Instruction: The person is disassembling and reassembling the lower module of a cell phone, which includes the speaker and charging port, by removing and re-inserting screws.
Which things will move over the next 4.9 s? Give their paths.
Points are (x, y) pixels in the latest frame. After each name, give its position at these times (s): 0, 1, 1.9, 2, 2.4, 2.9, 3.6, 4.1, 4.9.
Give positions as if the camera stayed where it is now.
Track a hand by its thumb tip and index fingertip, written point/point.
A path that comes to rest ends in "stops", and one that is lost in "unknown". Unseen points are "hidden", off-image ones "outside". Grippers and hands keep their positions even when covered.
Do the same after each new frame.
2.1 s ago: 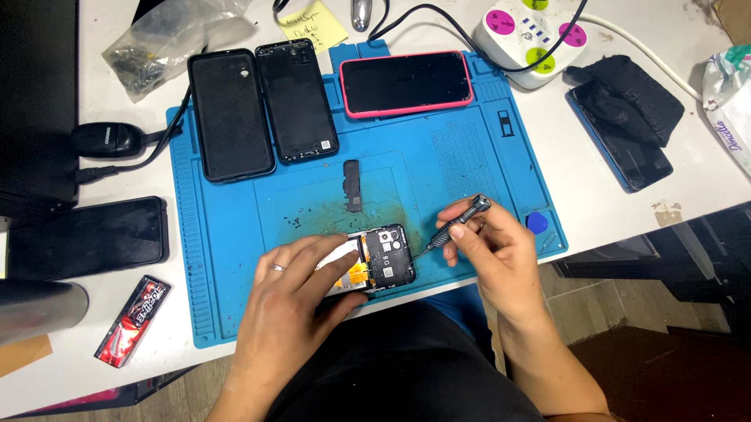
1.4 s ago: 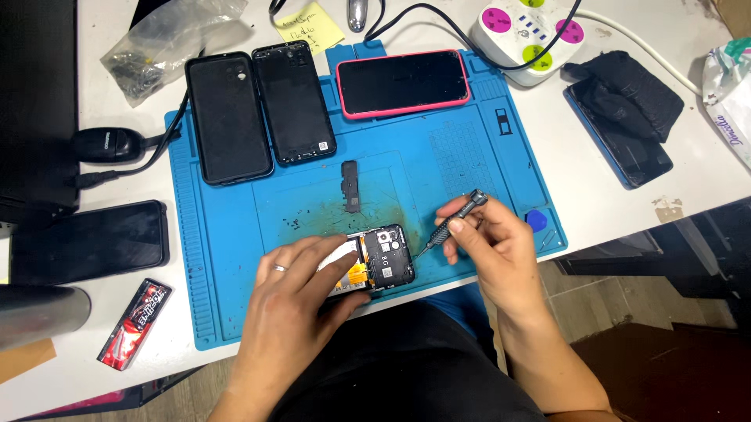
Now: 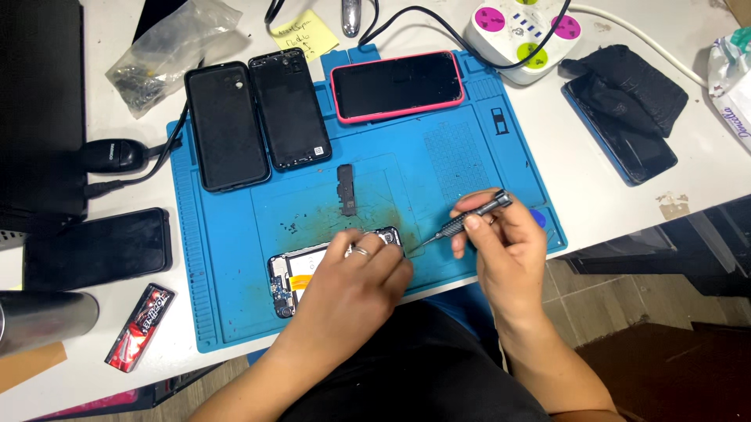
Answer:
precision screwdriver: (461, 222) (474, 211) (451, 244) (445, 246) (437, 249) (434, 251) (417, 257) (412, 263) (419, 256)
left hand: (396, 260)/(395, 275) (283, 225)/(285, 223) (357, 295)/(348, 248) (356, 295)/(347, 250) stops
right hand: (468, 217)/(462, 208) (484, 205)/(478, 193) (459, 243)/(447, 235) (447, 249)/(437, 238) (434, 252)/(428, 243) (432, 255)/(427, 246) (401, 268)/(400, 257) (410, 267)/(408, 264) (397, 270)/(397, 262)

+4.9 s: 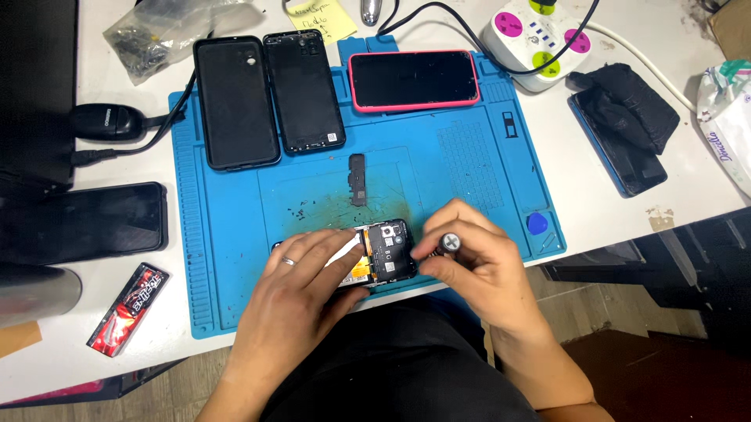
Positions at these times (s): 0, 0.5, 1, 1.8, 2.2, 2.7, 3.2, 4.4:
precision screwdriver: (439, 250) (438, 247) (439, 241) (452, 240) (451, 236) (450, 239) (458, 252) (445, 253)
right hand: (416, 263)/(415, 255) (439, 251)/(413, 233) (424, 256)/(431, 231) (445, 246)/(436, 227) (442, 243)/(436, 225) (447, 246)/(432, 229) (437, 266)/(446, 243) (439, 264)/(426, 247)

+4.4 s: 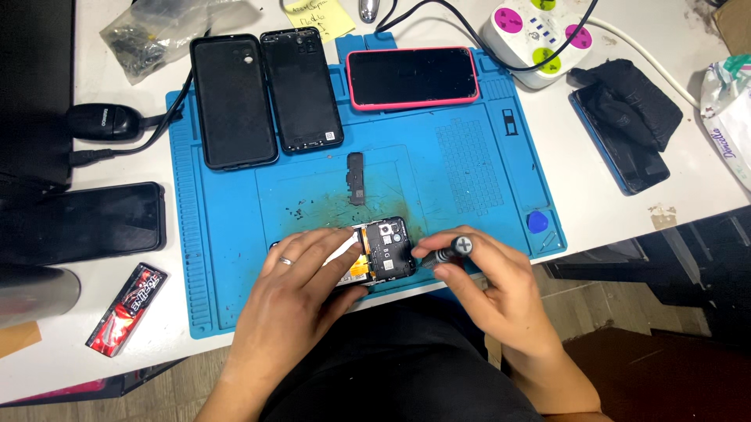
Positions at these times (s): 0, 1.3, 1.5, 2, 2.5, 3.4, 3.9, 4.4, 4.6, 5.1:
precision screwdriver: (444, 253) (438, 251) (439, 260) (439, 256) (443, 247) (448, 245) (453, 235) (458, 228) (434, 229) (442, 209)
left hand: (365, 288)/(361, 245) (363, 286)/(361, 244) (363, 286)/(361, 244) (364, 288)/(363, 243) (363, 288)/(362, 244) (363, 287)/(361, 245) (363, 287)/(361, 245) (369, 293)/(363, 239) (360, 272)/(355, 245) (284, 215)/(288, 207)
right hand: (438, 265)/(424, 247) (442, 256)/(422, 252) (428, 269)/(413, 247) (442, 263)/(414, 240) (421, 277)/(425, 244) (439, 256)/(429, 239) (451, 243)/(439, 231) (457, 236)/(445, 216) (438, 239)/(427, 218) (444, 218)/(436, 200)

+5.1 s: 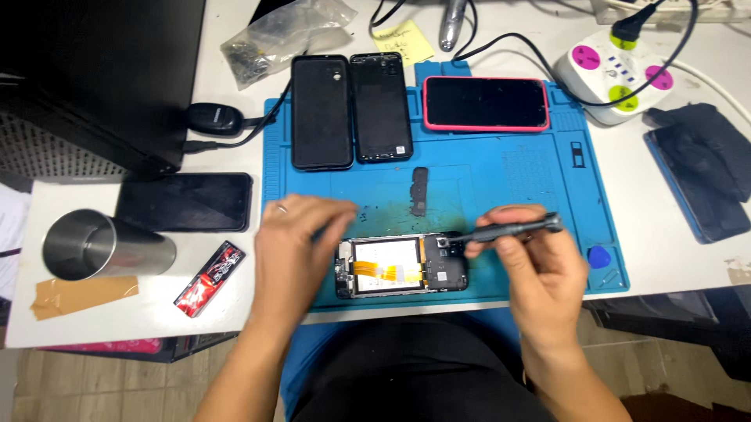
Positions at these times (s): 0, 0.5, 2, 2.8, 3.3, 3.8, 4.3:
precision screwdriver: (502, 230) (512, 216) (513, 226) (492, 264) (514, 258) (482, 279) (480, 278)
left hand: (352, 217)/(356, 210) (346, 203)/(354, 196) (340, 225)/(364, 210) (430, 292)/(430, 257) stops
right hand: (504, 238)/(497, 221) (513, 221)/(509, 203) (508, 231)/(513, 210) (488, 267)/(486, 254) (512, 260)/(504, 254) (471, 285)/(470, 271) (470, 285)/(469, 272)

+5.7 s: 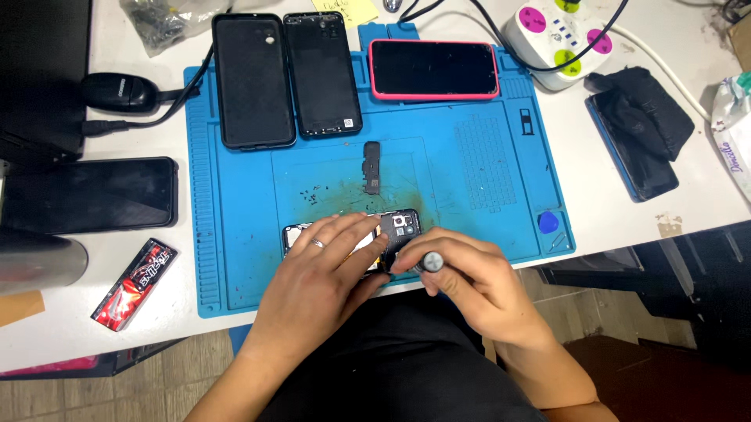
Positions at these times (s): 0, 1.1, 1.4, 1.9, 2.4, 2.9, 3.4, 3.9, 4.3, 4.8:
precision screwdriver: (424, 265) (429, 245) (426, 252) (428, 247) (435, 253) (432, 246) (471, 221) (480, 218) stops
left hand: (389, 274)/(386, 239) (387, 272)/(384, 236) (388, 273)/(386, 235) (387, 271)/(385, 237) (388, 272)/(385, 236) (388, 273)/(385, 235) (403, 269)/(406, 262) (410, 262)/(406, 269) (411, 258)/(406, 271) (318, 203)/(323, 201)
right hand: (429, 264)/(399, 267) (434, 244)/(421, 244) (419, 260)/(401, 237) (411, 270)/(418, 240) (409, 266)/(407, 246) (419, 259)/(413, 227) (455, 225)/(460, 205) (465, 221)/(471, 204) (464, 219)/(470, 201) (463, 218)/(473, 196)

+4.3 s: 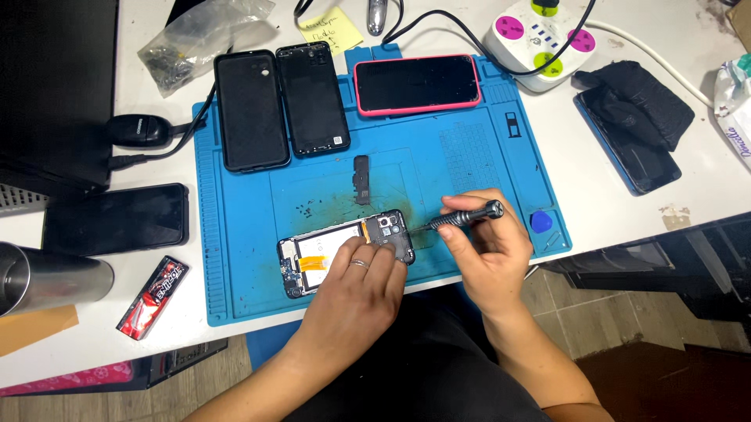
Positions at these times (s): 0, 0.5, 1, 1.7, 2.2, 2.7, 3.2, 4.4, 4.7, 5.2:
precision screwdriver: (459, 218) (460, 216) (462, 213) (460, 213) (459, 214) (456, 215) (415, 242) (412, 238) (396, 254) (363, 267)
left hand: (396, 262)/(394, 275) (309, 215)/(312, 213) (291, 194)/(297, 193) (294, 200)/(297, 196) (293, 197)/(299, 195) (287, 194)/(293, 189) (364, 273)/(357, 232) (363, 276)/(358, 245) (363, 277)/(359, 244) (362, 280)/(353, 256)
right hand: (443, 221)/(448, 204) (443, 221)/(452, 199) (448, 216)/(455, 197) (445, 216)/(452, 196) (445, 215)/(450, 196) (444, 218)/(450, 197) (409, 248)/(408, 233) (403, 244)/(401, 234) (389, 265)/(380, 251) (369, 270)/(345, 259)

